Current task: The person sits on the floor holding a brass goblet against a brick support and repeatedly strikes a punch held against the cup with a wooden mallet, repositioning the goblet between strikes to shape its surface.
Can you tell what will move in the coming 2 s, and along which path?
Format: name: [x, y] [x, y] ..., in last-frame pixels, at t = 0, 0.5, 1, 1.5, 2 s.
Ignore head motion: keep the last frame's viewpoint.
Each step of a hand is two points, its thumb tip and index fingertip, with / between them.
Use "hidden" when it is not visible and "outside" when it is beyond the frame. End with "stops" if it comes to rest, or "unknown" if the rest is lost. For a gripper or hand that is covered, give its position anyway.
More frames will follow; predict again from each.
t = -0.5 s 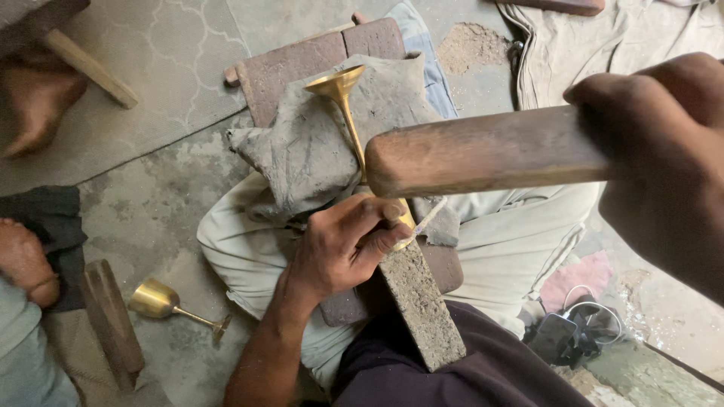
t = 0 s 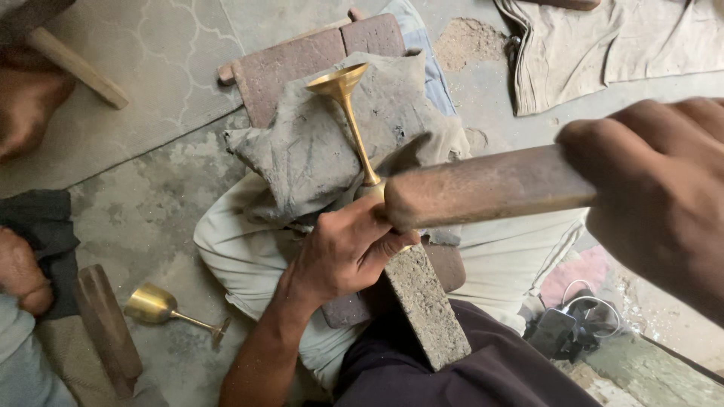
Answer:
wooden mallet stick: [520, 183] [588, 189] [554, 222] [563, 212] [512, 122]
small metal punch: [382, 217] [242, 265] [315, 257] [364, 198] [384, 213]
left hand: [416, 242]/[413, 221] [262, 262]/[248, 251] [335, 259]/[322, 244] [391, 206]/[372, 193] [409, 216]/[389, 200]
right hand: [584, 157]/[568, 134] [550, 222]/[569, 207] [528, 225]/[540, 219] [534, 218]/[546, 214] [588, 104]/[545, 60]

